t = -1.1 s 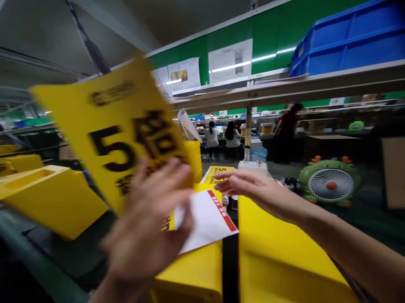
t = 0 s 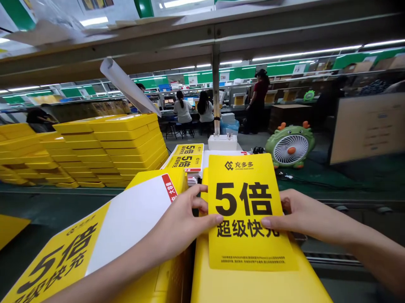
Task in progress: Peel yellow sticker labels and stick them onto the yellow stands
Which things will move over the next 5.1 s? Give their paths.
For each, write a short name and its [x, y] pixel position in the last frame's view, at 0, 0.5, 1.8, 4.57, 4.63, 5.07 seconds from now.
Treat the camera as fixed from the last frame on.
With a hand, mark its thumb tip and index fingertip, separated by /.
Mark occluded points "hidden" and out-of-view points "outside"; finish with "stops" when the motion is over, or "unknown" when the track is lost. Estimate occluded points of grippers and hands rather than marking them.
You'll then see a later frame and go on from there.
white sticker backing sheet with red strip: [111, 231] [111, 231] [111, 231] [125, 239] [127, 234] outside
yellow sticker label: [58, 263] [58, 263] [58, 263] hidden [49, 265] outside
yellow plastic stand: [253, 278] [253, 278] [253, 278] hidden outside hidden
left hand: [225, 215]/[212, 189] [224, 212]/[214, 192] [222, 210]/[212, 192] [98, 277]/[110, 224] [102, 269]/[116, 225] unknown
right hand: [264, 225]/[245, 211] [258, 222]/[249, 218] [258, 218]/[245, 211] unknown

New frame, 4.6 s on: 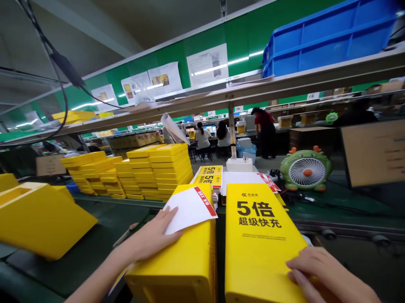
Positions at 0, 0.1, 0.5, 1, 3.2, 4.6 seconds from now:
white sticker backing sheet with red strip: [184, 212] [183, 211] [254, 216] [297, 224] hidden [201, 176]
yellow sticker label: hidden [146, 222] [201, 225] [231, 223] [101, 167] [166, 198]
yellow plastic stand: hidden [263, 244] [267, 230] stops
left hand: [173, 227]/[174, 205] [173, 225]/[176, 207] [249, 258]/[249, 223] [246, 253]/[250, 240] [180, 196]/[183, 190] [160, 210]/[160, 205]

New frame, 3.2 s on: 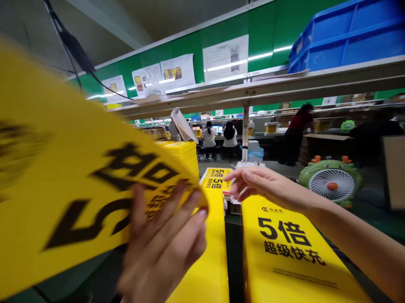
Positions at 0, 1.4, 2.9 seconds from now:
yellow sticker label: [89, 181] [187, 213] [191, 214]
left hand: [206, 218]/[212, 213] [168, 221]/[167, 213] [169, 221]/[168, 216]
right hand: [238, 176]/[231, 183] [195, 224]/[197, 227] [205, 223]/[203, 225]

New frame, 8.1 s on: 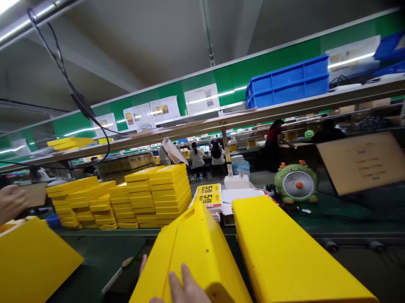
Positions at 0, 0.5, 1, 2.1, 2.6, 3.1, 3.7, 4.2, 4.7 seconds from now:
yellow plastic stand: [190, 257] [211, 241] [234, 224] stops
white sticker backing sheet with red strip: [208, 196] [208, 196] [208, 191] [212, 191] [216, 191] [217, 201] [213, 199] stops
yellow sticker label: [208, 190] [208, 190] [208, 185] [210, 181] [208, 190] [184, 165] [277, 183] [292, 207] [291, 206]
left hand: [151, 248]/[168, 246] [190, 222]/[192, 217] [200, 202]/[199, 204] [219, 189]/[220, 185] [208, 183]/[208, 184] [181, 155]/[181, 154] [265, 192]/[250, 184] [280, 214]/[264, 207] [281, 214]/[266, 208]

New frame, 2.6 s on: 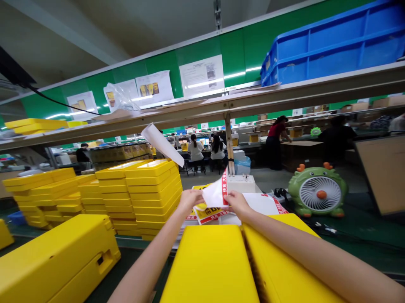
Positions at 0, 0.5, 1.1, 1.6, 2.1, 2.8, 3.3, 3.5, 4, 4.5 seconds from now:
white sticker backing sheet with red strip: [214, 198] [213, 212] [210, 208] stops
yellow sticker label: [201, 202] [155, 171] [358, 232] [386, 288] [377, 282] [379, 282] [393, 285] outside outside outside
left hand: [202, 191]/[203, 193] [151, 152]/[150, 149] [343, 264]/[282, 218] outside/[306, 262] outside/[309, 264] [363, 299]/[309, 263] outside/[325, 269] outside/[341, 273] [397, 302]/[343, 273] outside/[350, 273]
right hand: [223, 195]/[222, 194] [224, 190]/[227, 195] outside/[374, 248] outside/[394, 294] outside outside outside outside outside outside

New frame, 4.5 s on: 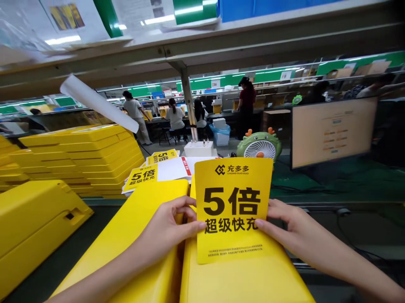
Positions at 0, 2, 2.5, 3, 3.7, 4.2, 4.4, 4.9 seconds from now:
yellow sticker label: [233, 210] [228, 211] [227, 217] [228, 217] [228, 217] [226, 213] [226, 211] [226, 206]
right hand: [257, 221]/[247, 223] [292, 256]/[284, 227] unknown

